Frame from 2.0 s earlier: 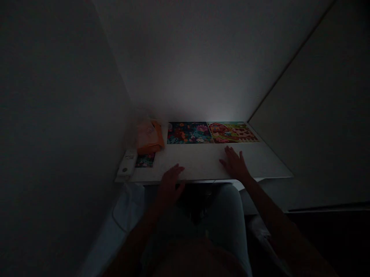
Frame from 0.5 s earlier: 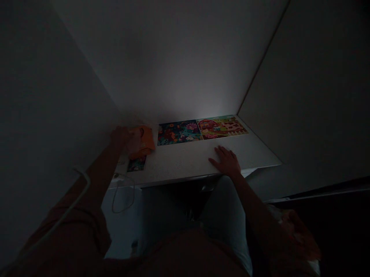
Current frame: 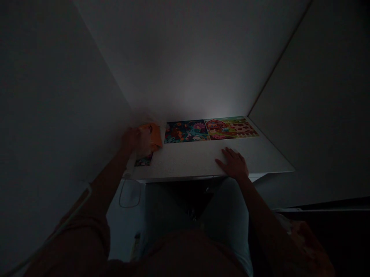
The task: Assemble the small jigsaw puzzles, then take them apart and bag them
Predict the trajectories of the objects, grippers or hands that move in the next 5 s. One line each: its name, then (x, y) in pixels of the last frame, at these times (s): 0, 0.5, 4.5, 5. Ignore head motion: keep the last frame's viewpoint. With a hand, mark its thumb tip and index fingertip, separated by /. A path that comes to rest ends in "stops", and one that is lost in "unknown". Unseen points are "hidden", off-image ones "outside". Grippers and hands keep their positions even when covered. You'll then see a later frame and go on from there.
clear plastic bag: hidden (167, 148) (190, 160) (184, 158)
right hand: (217, 160)/(221, 150) (214, 164)/(216, 156) (202, 165)/(198, 163) (213, 142)/(215, 135)

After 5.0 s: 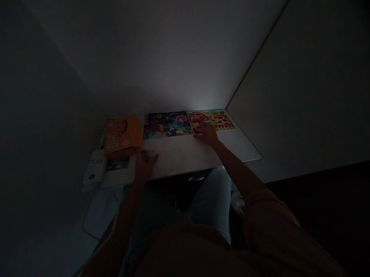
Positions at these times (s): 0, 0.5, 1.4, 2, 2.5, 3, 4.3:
clear plastic bag: (168, 156) (162, 153) (169, 143) (173, 136) (175, 141) (174, 136) (173, 144)
teal-backed chunk of puzzle pieces: hidden hidden (209, 118) (187, 119) (175, 153) (175, 153) (169, 151)
right hand: (195, 135)/(197, 129) (196, 131)/(192, 130) (213, 118)/(209, 115) (193, 111)/(191, 111) (175, 133)/(173, 133) (183, 133)/(184, 137) (200, 130)/(204, 130)

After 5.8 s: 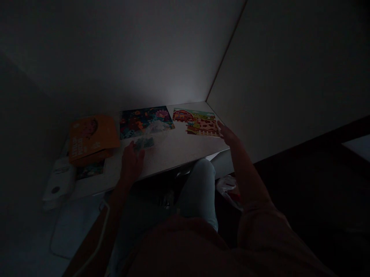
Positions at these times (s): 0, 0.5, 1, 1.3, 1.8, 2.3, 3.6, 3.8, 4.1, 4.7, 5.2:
farm jigsaw puzzle: hidden (198, 121) (196, 120) (196, 120) (196, 120) (194, 120) (194, 115) (194, 115) (193, 115) (188, 116) (188, 116)

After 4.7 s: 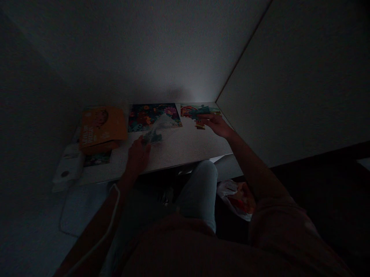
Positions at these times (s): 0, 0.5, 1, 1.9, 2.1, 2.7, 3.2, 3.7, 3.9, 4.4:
cluster of puzzle pieces: hidden hidden (211, 127) (214, 124) (215, 126) (213, 139) (216, 133) stops
left hand: (148, 144)/(143, 136) (144, 144)/(144, 136) (155, 149)/(149, 138) stops
right hand: (200, 120)/(195, 117) (164, 133)/(156, 126) (158, 142)/(151, 118) (207, 119)/(208, 115) (209, 128)/(211, 123) (210, 142)/(210, 136) (216, 137)/(211, 133) (222, 128)/(218, 128) (220, 129)/(217, 127) (216, 134)/(213, 130)

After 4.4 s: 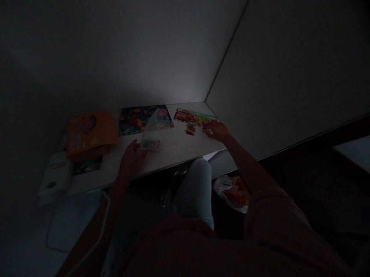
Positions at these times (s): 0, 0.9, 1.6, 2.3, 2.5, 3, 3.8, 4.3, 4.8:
farm jigsaw puzzle: (193, 119) (193, 119) hidden hidden (193, 122) (191, 121) (186, 119) (182, 123) (182, 123)
cluster of puzzle pieces: (207, 129) (210, 117) (164, 125) hidden hidden hidden hidden hidden hidden
right hand: (207, 132)/(204, 129) (213, 113)/(209, 111) (167, 122)/(167, 118) unknown

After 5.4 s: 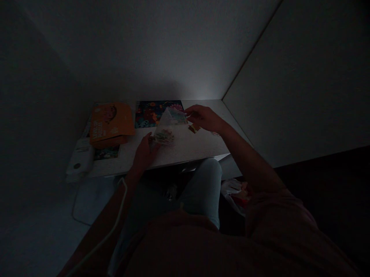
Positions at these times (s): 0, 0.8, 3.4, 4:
right hand: (187, 119)/(183, 114) (216, 134)/(221, 130) unknown

